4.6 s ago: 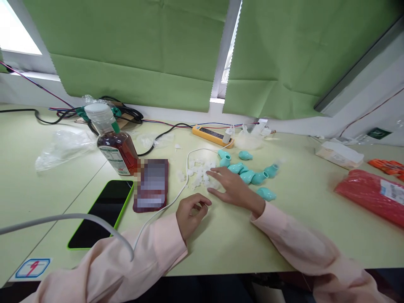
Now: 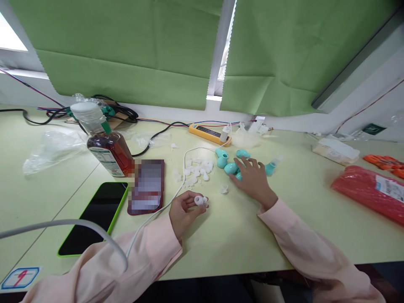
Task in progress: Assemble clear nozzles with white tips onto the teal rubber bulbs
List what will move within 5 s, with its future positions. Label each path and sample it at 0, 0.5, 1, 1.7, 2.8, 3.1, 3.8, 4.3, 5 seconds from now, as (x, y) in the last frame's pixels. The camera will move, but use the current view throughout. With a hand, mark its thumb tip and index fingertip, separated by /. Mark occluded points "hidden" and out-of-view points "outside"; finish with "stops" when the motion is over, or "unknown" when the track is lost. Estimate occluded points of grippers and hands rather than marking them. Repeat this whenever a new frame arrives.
teal rubber bulb: (231, 169) (227, 184) (225, 198) (221, 202) (224, 205) (224, 205) (225, 203) (188, 204) (192, 219)
clear plastic nozzle: (201, 200) (205, 202) (203, 208) (202, 210) (204, 212) (206, 213) (205, 214) (185, 183) (202, 200)
left hand: (209, 206)/(203, 199) (210, 206)/(209, 205) (211, 210)/(209, 213) (209, 210)/(208, 215) (209, 216)/(210, 206) (212, 218)/(210, 209) (212, 218)/(212, 202) (184, 179)/(193, 181) (205, 201)/(206, 204)
right hand: (233, 173)/(235, 159) (227, 191)/(228, 180) (230, 210)/(223, 192) (218, 212)/(216, 197) (221, 210)/(216, 204) (222, 213)/(216, 205) (224, 213)/(217, 201) (228, 184)/(227, 173) (210, 183)/(209, 179)

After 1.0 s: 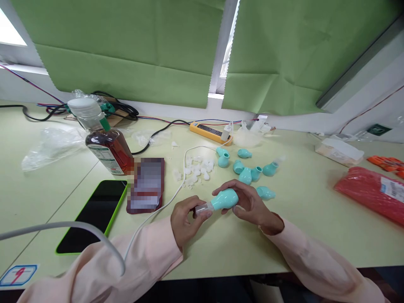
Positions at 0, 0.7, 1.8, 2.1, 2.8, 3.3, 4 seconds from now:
teal rubber bulb: (226, 199) (221, 202) (224, 206) (225, 206) (226, 204) (188, 205) (192, 219)
clear plastic nozzle: (203, 209) (201, 210) (204, 212) (206, 213) (205, 214) (185, 183) (202, 201)
left hand: (211, 211)/(209, 214) (209, 211)/(208, 215) (209, 217)/(210, 207) (211, 218)/(210, 210) (212, 219)/(213, 202) (184, 179)/(193, 181) (205, 202)/(206, 205)
right hand: (231, 211)/(224, 192) (218, 213)/(216, 197) (222, 211)/(216, 204) (222, 214)/(216, 206) (224, 214)/(217, 202) (229, 184)/(228, 173) (211, 183)/(209, 179)

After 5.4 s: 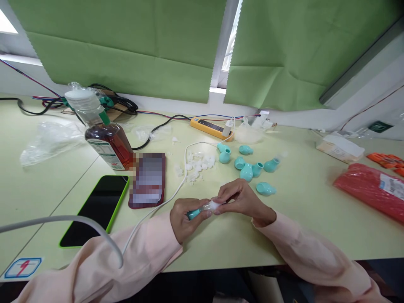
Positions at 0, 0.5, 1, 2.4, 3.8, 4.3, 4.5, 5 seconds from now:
teal rubber bulb: (193, 215) (195, 221) (195, 221) (279, 175) stops
clear plastic nozzle: (206, 207) (208, 213) (207, 214) (289, 169) stops
clear plastic nozzle: hidden hidden hidden (192, 176) (194, 178) (210, 195) (208, 194) (208, 198)
white silicone tip: (215, 205) (220, 212) (219, 209) (295, 165) stops
left hand: (213, 211)/(216, 212) (213, 220)/(217, 213) (213, 220)/(220, 209) (208, 212)/(215, 215) (192, 180)/(193, 179) (210, 197)/(212, 193) (209, 200)/(210, 190) (209, 198)/(212, 199)
right hand: (218, 216)/(215, 205) (221, 224)/(216, 207) (221, 218)/(224, 211) (201, 183)/(201, 176) (199, 183)/(198, 182) (218, 198)/(214, 193) (216, 200)/(212, 196) (216, 201)/(209, 194)

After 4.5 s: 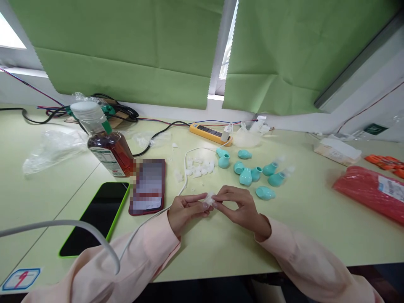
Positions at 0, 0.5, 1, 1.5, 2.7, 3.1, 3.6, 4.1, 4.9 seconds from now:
teal rubber bulb: (246, 178) (246, 178) (246, 178) (246, 178) (246, 178) (246, 178) (246, 178) (246, 175) (233, 203)
left hand: (209, 205)/(210, 195) (208, 203)/(212, 204) (209, 205)/(211, 204) (209, 205)/(214, 203) (206, 202)/(208, 199) (204, 200)/(205, 196) (205, 203)/(205, 197) (205, 199)/(205, 198) (206, 203)/(208, 199)
right hand: (215, 205)/(211, 201) (216, 206)/(209, 200) (214, 210)/(206, 203) (214, 204)/(210, 201) (219, 192)/(218, 186) (236, 174)/(239, 160) (249, 165)/(250, 157) (242, 179)/(240, 162) (233, 215)/(224, 199)

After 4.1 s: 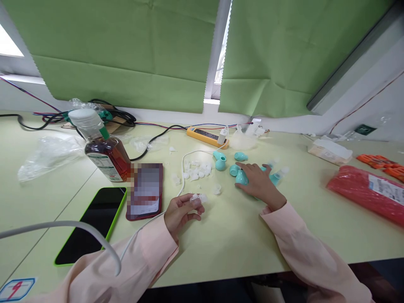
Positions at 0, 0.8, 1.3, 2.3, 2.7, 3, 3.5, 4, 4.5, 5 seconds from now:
teal rubber bulb: (242, 178) (227, 205) (222, 208) (221, 213) (223, 216) (212, 214) (183, 212) (185, 217) (187, 219) (191, 226)
clear plastic nozzle: (199, 199) (201, 203) (201, 206) (203, 215) (205, 219) (195, 201) (185, 189) (195, 195) (196, 197) (203, 213)
white silicone tip: hidden hidden hidden hidden hidden hidden hidden (202, 175) (204, 173) (215, 207)
left hand: (202, 202)/(202, 201) (203, 206)/(205, 202) (207, 208)/(207, 206) (209, 222)/(212, 210) (211, 226)/(215, 214) (202, 204)/(203, 200) (187, 187)/(188, 189) (194, 192)/(199, 192) (201, 198)/(203, 199) (211, 217)/(205, 227)
right hand: (239, 181)/(237, 164) (229, 217)/(220, 202) (223, 217)/(213, 202) (218, 222)/(215, 206) (218, 233)/(213, 211) (218, 228)/(209, 197) (207, 183)/(205, 174) (203, 178)/(203, 174) (205, 178)/(199, 172) (216, 212)/(214, 203)

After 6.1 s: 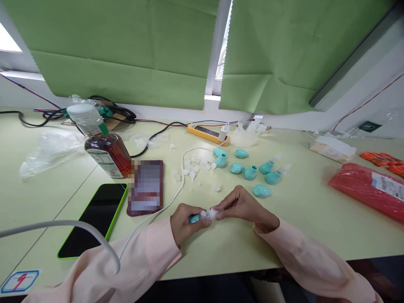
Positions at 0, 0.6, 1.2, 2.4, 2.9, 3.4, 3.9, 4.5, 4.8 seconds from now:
teal rubber bulb: (194, 220) (193, 221) (218, 215) (237, 177) stops
clear plastic nozzle: (205, 215) (204, 215) (228, 202) (241, 171) stops
clear plastic nozzle: (217, 187) (217, 187) (217, 187) hidden (213, 199) (208, 203) (209, 202) (209, 204) (209, 206)
white silicone tip: (213, 214) (213, 214) (234, 197) (245, 166) stops
left hand: (213, 221)/(207, 230) (213, 220)/(208, 229) (209, 216)/(213, 203) (190, 193)/(189, 193) (202, 199)/(203, 200) (204, 200)/(206, 202) (205, 201)/(209, 200) (204, 202)/(207, 203) (202, 207)/(208, 204)
right hand: (220, 221)/(212, 211) (218, 221)/(211, 210) (234, 190)/(231, 189) (218, 191)/(211, 178) (210, 204)/(208, 196) (205, 211)/(206, 204) stops

